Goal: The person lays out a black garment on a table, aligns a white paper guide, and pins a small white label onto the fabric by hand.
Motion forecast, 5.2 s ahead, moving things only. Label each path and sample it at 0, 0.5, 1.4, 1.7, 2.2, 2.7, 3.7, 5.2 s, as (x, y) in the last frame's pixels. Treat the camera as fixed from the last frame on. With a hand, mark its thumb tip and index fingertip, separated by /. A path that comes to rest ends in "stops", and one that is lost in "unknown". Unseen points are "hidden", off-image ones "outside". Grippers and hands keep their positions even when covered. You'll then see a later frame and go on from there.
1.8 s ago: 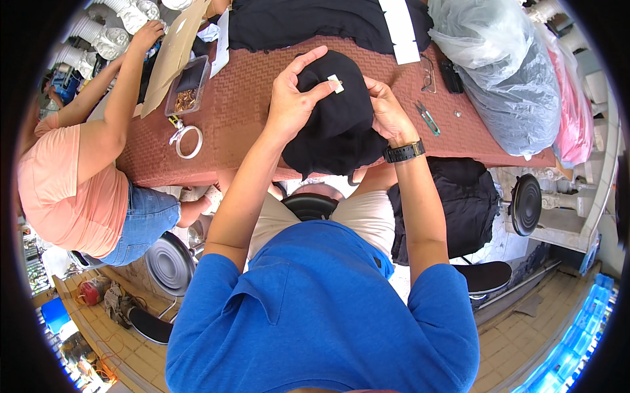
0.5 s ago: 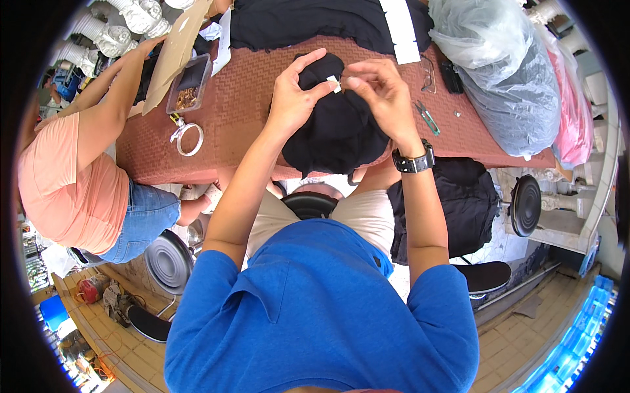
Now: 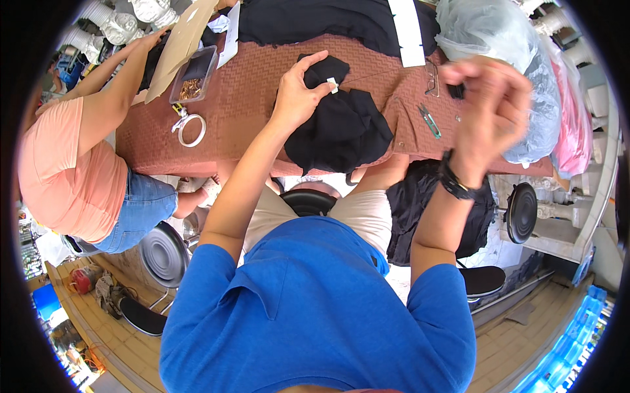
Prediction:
right hand: (490, 71)/(487, 63) (597, 255)/(598, 261) (364, 92)/(362, 83) (356, 92)/(352, 81) stops

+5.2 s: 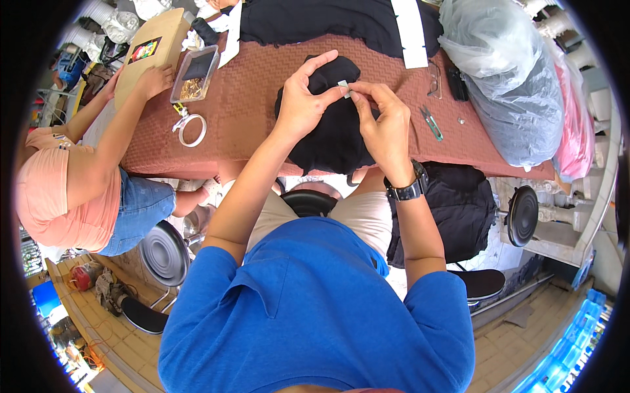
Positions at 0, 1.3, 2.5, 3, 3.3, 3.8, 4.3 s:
small white label: (345, 88) (345, 92) (326, 89) (334, 86) stops
left hand: (346, 91)/(337, 58) (347, 93)/(339, 58) (327, 91)/(321, 58) (336, 91)/(329, 54) stops

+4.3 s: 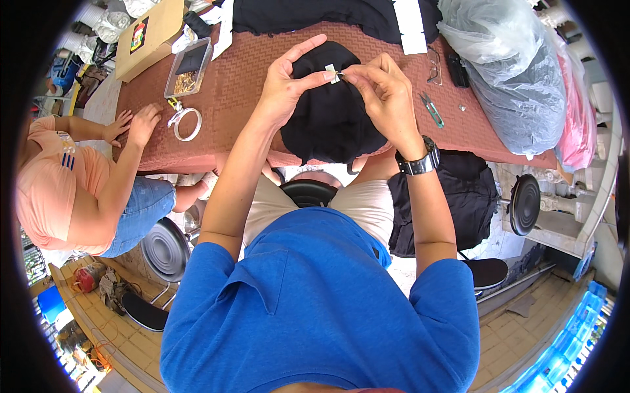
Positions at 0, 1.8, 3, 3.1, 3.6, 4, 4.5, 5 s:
left hand: (333, 77)/(327, 40) (331, 80)/(321, 44) (333, 78)/(323, 39) (333, 78)/(324, 39) (333, 77)/(322, 39) (337, 82)/(329, 44) (345, 81)/(333, 42) (331, 82)/(322, 45)

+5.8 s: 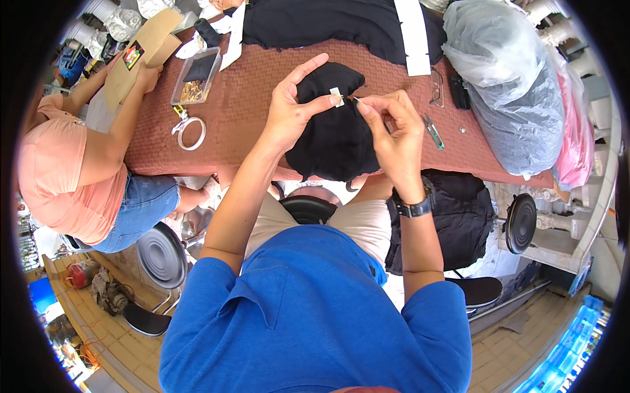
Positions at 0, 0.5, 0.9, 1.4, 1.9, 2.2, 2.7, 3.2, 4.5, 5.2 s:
small black garment: (333, 128) (331, 127) (332, 129) (332, 131) (329, 132) (338, 130) (331, 114) (329, 126) (332, 137) (334, 140)
small white label: (337, 97) (338, 97) (338, 98) (337, 98) (331, 97) (336, 98) (329, 81) hidden hidden hidden
sewing needle with thread: (355, 99) (348, 98) (347, 99) (344, 100) (339, 102) (349, 106) (342, 84) hidden hidden hidden
left hand: (339, 101)/(329, 59) (340, 100)/(329, 58) (338, 101)/(328, 59) (338, 101)/(339, 60) (332, 103)/(337, 59) (335, 102)/(341, 61) (307, 73)/(311, 58) (293, 96)/(312, 104) (325, 123)/(335, 121) (326, 126)/(333, 124)
right hand: (365, 107)/(365, 103) (357, 110)/(354, 98) (359, 111)/(354, 98) (357, 109)/(352, 101) (343, 106)/(352, 82) (358, 55)/(341, 72) (331, 48)/(351, 33) (305, 156)/(290, 141) (437, 122)/(437, 121) (557, 368)/(560, 373)

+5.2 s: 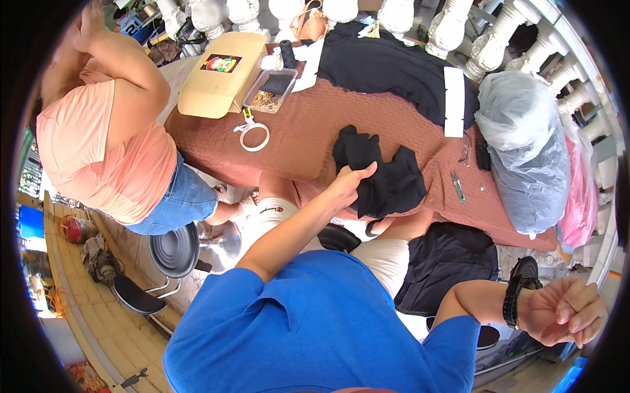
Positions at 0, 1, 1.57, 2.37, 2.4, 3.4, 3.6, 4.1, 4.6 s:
small black garment: (380, 177) (385, 165) (379, 169) (382, 169) (382, 169) (386, 169) (389, 171) stops
left hand: (378, 162)/(381, 164) (375, 112)/(386, 121) (365, 113)/(372, 122) (381, 144)/(386, 147) (381, 144)/(387, 148) (390, 145)/(395, 150) (390, 147)/(396, 152) stops
right hand: (568, 334)/(572, 345) outside/(542, 391) (548, 378)/(548, 380) (396, 152)/(403, 155) (397, 152)/(404, 155) (395, 169)/(399, 164) (394, 168)/(399, 162) (397, 165)/(403, 157) (396, 165)/(401, 156)

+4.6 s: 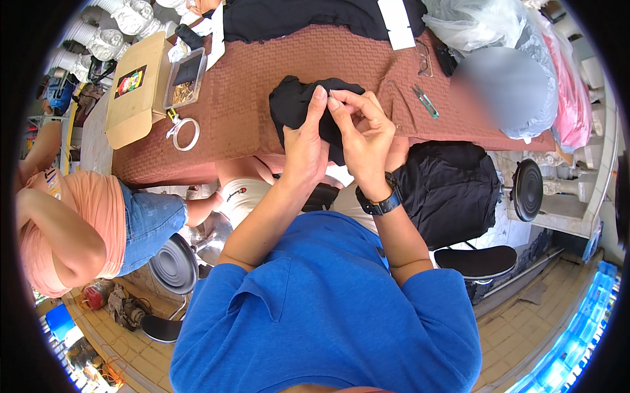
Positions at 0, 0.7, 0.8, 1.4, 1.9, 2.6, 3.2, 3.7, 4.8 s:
sewing needle with thread: (330, 93) (326, 93) (325, 93) (322, 92) (320, 85) (324, 87) (326, 86) (332, 86) hidden
left hand: (316, 91)/(325, 90) (313, 91)/(323, 91) (314, 91)/(320, 91) (308, 89)/(318, 90) (311, 87)/(316, 90) (314, 89)/(318, 85) (322, 93)/(325, 93) stops
right hand: (329, 105)/(332, 92) (325, 104)/(327, 92) (323, 104)/(325, 92) (320, 100)/(322, 90) (323, 97)/(325, 90) (335, 97)/(339, 90) (350, 89)/(351, 88) (347, 76)/(346, 72) (332, 113)/(340, 108)

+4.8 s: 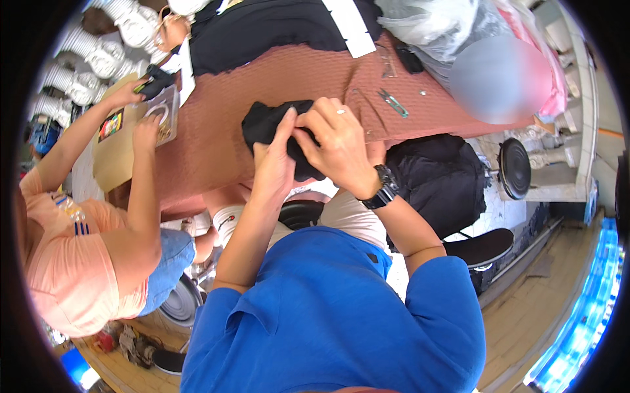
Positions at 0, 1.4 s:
left hand: (289, 113)/(296, 109) (301, 146)/(302, 141)
right hand: (298, 132)/(305, 126) outside

